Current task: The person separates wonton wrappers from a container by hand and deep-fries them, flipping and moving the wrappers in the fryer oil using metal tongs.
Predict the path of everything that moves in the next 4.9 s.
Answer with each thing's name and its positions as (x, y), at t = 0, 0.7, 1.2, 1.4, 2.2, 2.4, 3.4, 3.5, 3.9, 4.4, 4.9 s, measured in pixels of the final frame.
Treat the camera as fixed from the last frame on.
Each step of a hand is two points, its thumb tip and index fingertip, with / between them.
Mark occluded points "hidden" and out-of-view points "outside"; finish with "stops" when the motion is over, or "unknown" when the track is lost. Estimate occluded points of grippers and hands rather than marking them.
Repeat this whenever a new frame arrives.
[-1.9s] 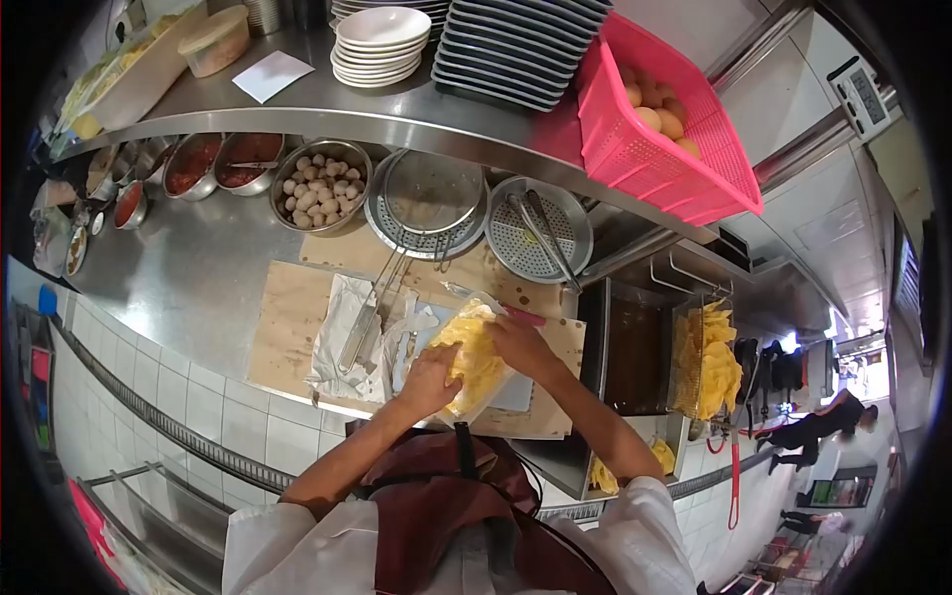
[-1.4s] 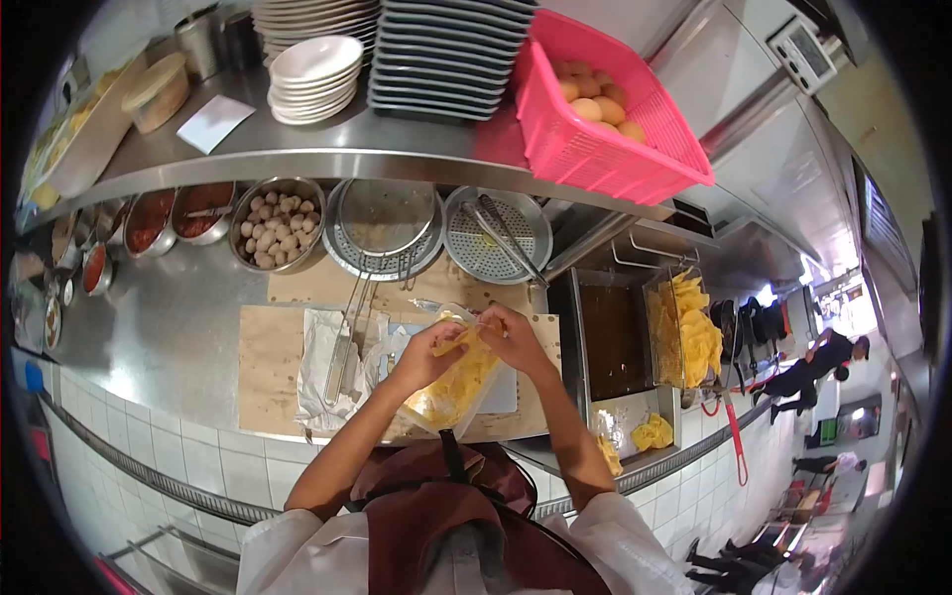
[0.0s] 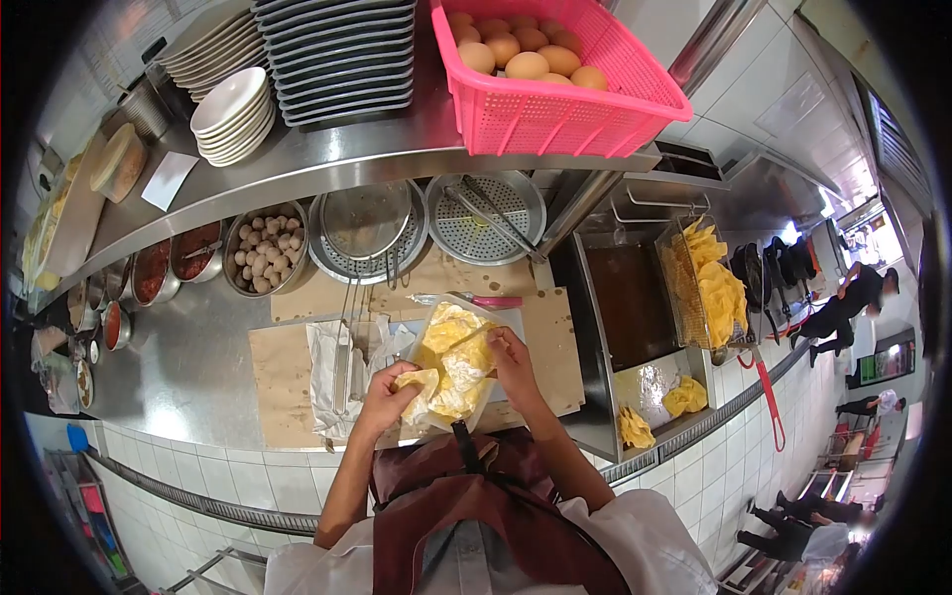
yellow wonton wrapper: (467, 354) (453, 368) (447, 375) (458, 362) (612, 290) stops
yellow wonton wrapper: hidden hidden hidden hidden (580, 374) (608, 353) (660, 329) stops
yellow wonton wrapper: hidden hidden hidden hidden (566, 395) (589, 386) (629, 355) (644, 346) (637, 320) stops
left hand: (422, 382)/(421, 373) (422, 367)/(438, 372) (403, 360)/(424, 361) (393, 356)/(416, 355) (604, 356)/(604, 359) (624, 353)/(625, 351) (627, 343)/(628, 328) (637, 332)/(636, 317) (466, 360)/(449, 336) (449, 364)/(434, 346) (460, 354)/(448, 328)
right hand: (491, 335)/(483, 339) (447, 379)/(454, 342) (456, 368)/(458, 360) (482, 352)/(485, 342) (633, 359)/(625, 354) (649, 357)/(643, 348) (654, 347)/(657, 335) (665, 341)/(672, 328) (596, 371)/(596, 360) (463, 333)/(450, 311) (471, 334)/(443, 320)

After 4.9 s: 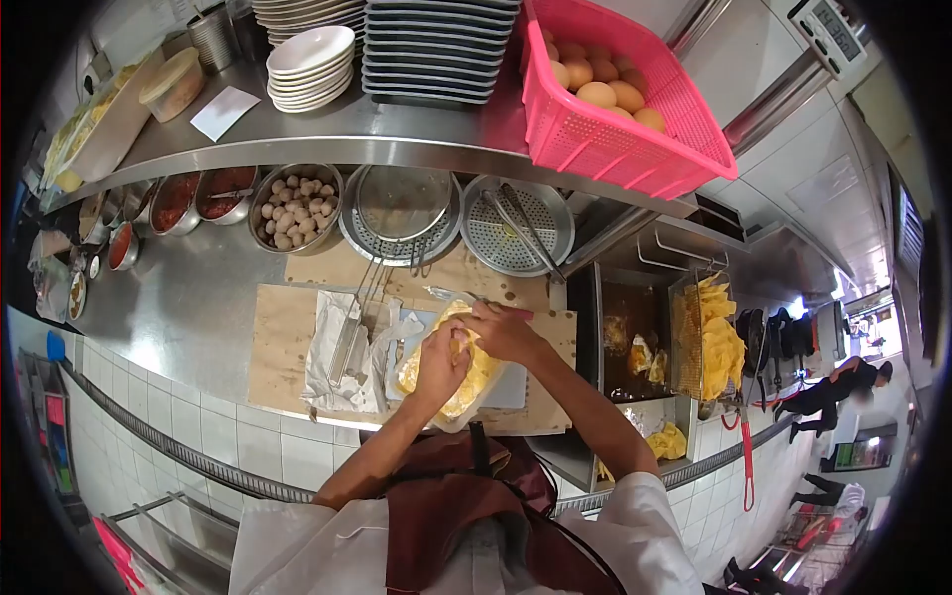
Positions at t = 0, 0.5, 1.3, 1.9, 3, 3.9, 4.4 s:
metal tongs: (525, 229) (525, 229) (525, 229) (525, 229) (518, 224) (630, 384) (625, 374)
yellow wonton wrapper: hidden (454, 336) (642, 363) (644, 345) stops
yellow wonton wrapper: hidden hidden (436, 334) (493, 356) (608, 367) (608, 367) (627, 370)
left hand: (467, 353)/(463, 325) (460, 360)/(443, 330) (472, 342)/(465, 315) (554, 348)/(556, 322) (467, 388)/(471, 375) (506, 446)/(505, 442) (473, 447)/(468, 450)
right hand: (481, 337)/(458, 317) (467, 349)/(460, 338) (649, 368)/(662, 356) (555, 377)/(540, 361) (539, 244)/(543, 238) (626, 416)/(627, 406) (631, 404)/(634, 399)

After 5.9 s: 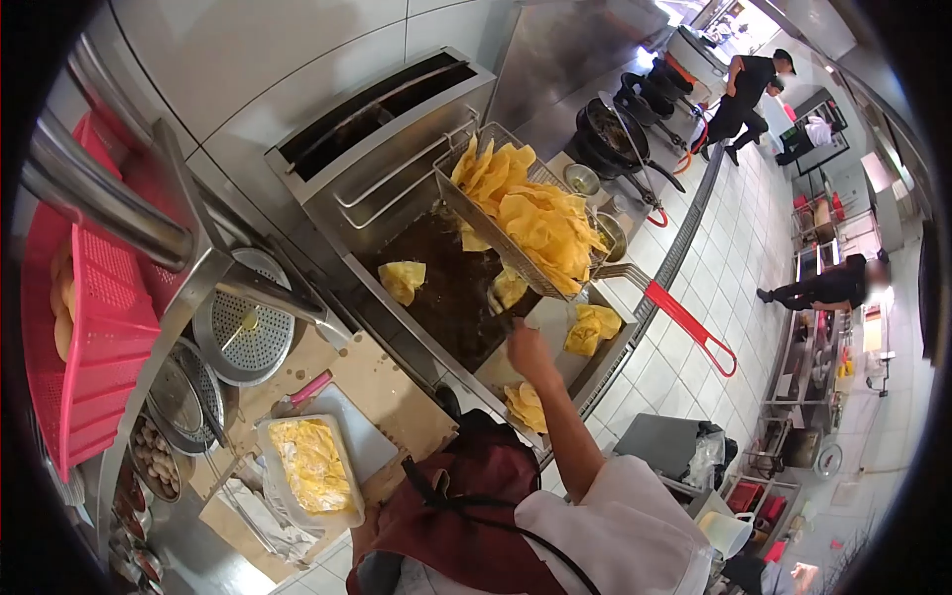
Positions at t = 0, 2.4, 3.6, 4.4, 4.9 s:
metal tongs: (500, 309) (475, 279) (511, 305) (483, 298) (504, 311)
yellow wonton wrapper: (509, 287) (483, 260) (494, 283) (519, 288) (519, 288)
right hand: (505, 340)/(511, 324) (489, 302)/(495, 293) (519, 338)/(524, 324) (496, 328)/(501, 309) (516, 343)/(520, 324)

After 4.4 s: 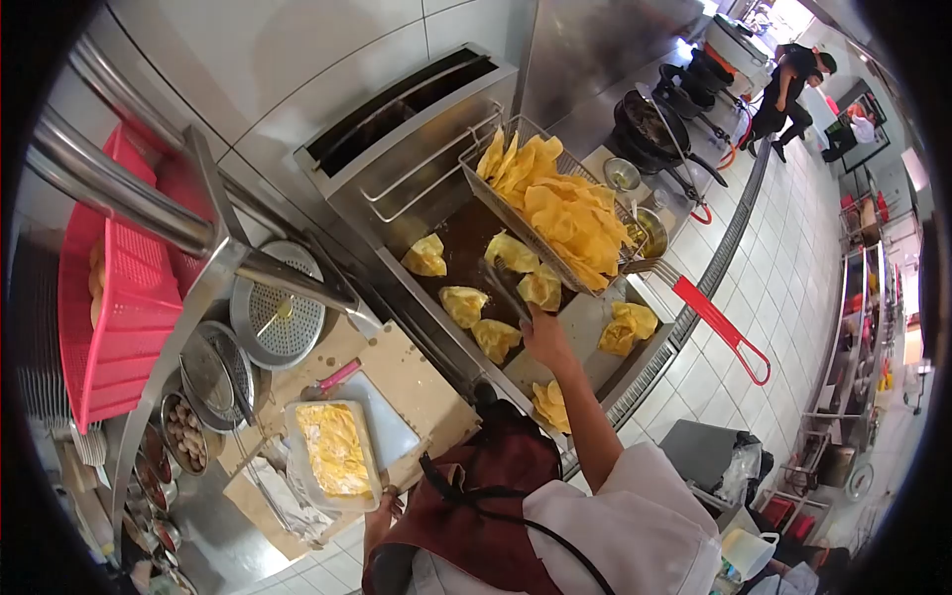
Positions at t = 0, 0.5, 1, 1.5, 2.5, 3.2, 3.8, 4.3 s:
metal tongs: (509, 292) (528, 306) (518, 340) (529, 313) (512, 301) (492, 302) (520, 274) (509, 273)
yellow wonton wrapper: (495, 339) (495, 339) (492, 340) (507, 320) stops
yellow wonton wrapper: (463, 305) (463, 305) (463, 305) (463, 305) (463, 305) (457, 292) (470, 275) (470, 275)
right hand: (524, 323)/(530, 304) (543, 339)/(549, 320) (547, 362)/(547, 344) (553, 346)/(558, 329) (533, 331)/(540, 314) (512, 331)/(517, 315) (526, 306)/(533, 292) (516, 302)/(526, 285)

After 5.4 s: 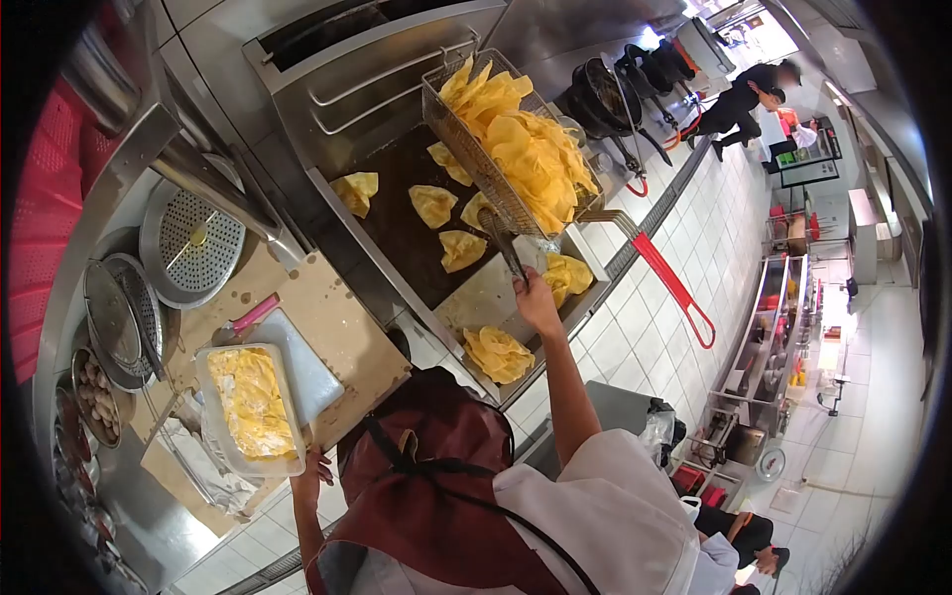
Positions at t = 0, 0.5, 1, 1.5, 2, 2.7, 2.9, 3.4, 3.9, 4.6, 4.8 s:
metal tongs: (504, 245) (504, 247) (492, 253) (482, 251) (476, 257) (473, 262) (474, 257) (454, 220) (392, 206) (433, 247) (430, 248)
yellow wonton wrapper: (479, 213) (472, 213) (471, 216) (464, 227) (463, 229) (476, 214) stops
yellow wonton wrapper: (461, 250) (461, 250) (461, 250) (461, 250) (461, 250) (439, 249) (453, 250) (473, 237) stops
yellow wonton wrapper: hidden hidden hidden hidden hidden (248, 425) (241, 416) (226, 422) (253, 419) (219, 427) (211, 425)
left hand: (312, 448)/(324, 463) (313, 446)/(324, 460) (314, 447)/(322, 457) (316, 449)/(323, 456) (324, 464)/(335, 470) (239, 412)/(240, 420) (231, 414)/(234, 420) (210, 433)/(210, 420) (231, 432)/(230, 423) (212, 429)/(213, 430) (222, 433)/(217, 418)
right hand: (515, 278)/(517, 266) (510, 281)/(515, 271) (505, 285)/(511, 270) (505, 286)/(505, 278) (503, 291)/(501, 281) (496, 295)/(497, 279) (494, 289)/(496, 273) (467, 252)/(473, 238) (415, 238)/(420, 225) (461, 281)/(462, 266) (462, 288)/(461, 277)

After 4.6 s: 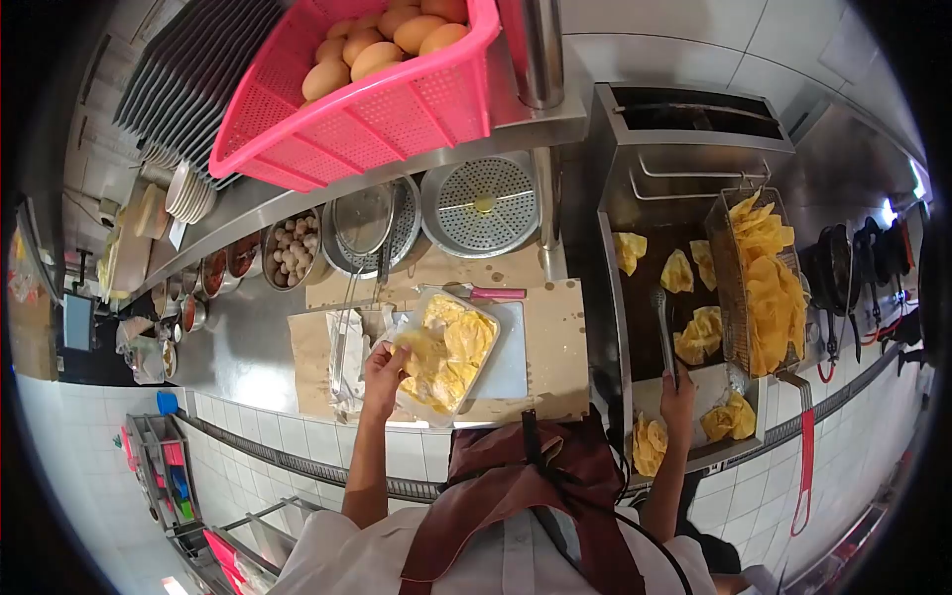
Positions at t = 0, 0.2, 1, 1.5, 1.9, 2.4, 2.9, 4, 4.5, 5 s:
metal tongs: (665, 333) (663, 333) (668, 317) (667, 341) (664, 337) (663, 334) (670, 335) (705, 410) (670, 333) (665, 337)
yellow wonton wrapper: (419, 351) (413, 345) (422, 343) (449, 338) (441, 361) (439, 388) (433, 366) (683, 310) (675, 307) (671, 304)
left hand: (406, 347)/(405, 349) (411, 356)/(414, 343) (430, 345)/(421, 327) (467, 340)/(459, 320) (445, 372)/(431, 364) (433, 368)/(434, 365) (410, 352)/(418, 357) (531, 299)/(531, 284) (441, 378)/(430, 359) (446, 377)/(433, 357)
right hand: (669, 373)/(676, 361) (667, 379)/(670, 370) (663, 369)/(662, 384) (659, 391)/(657, 404) (657, 388)/(655, 400) (656, 385)/(655, 398) (661, 387)/(660, 400) (686, 455)/(677, 457) (668, 368)/(675, 363) (667, 370)/(675, 367)

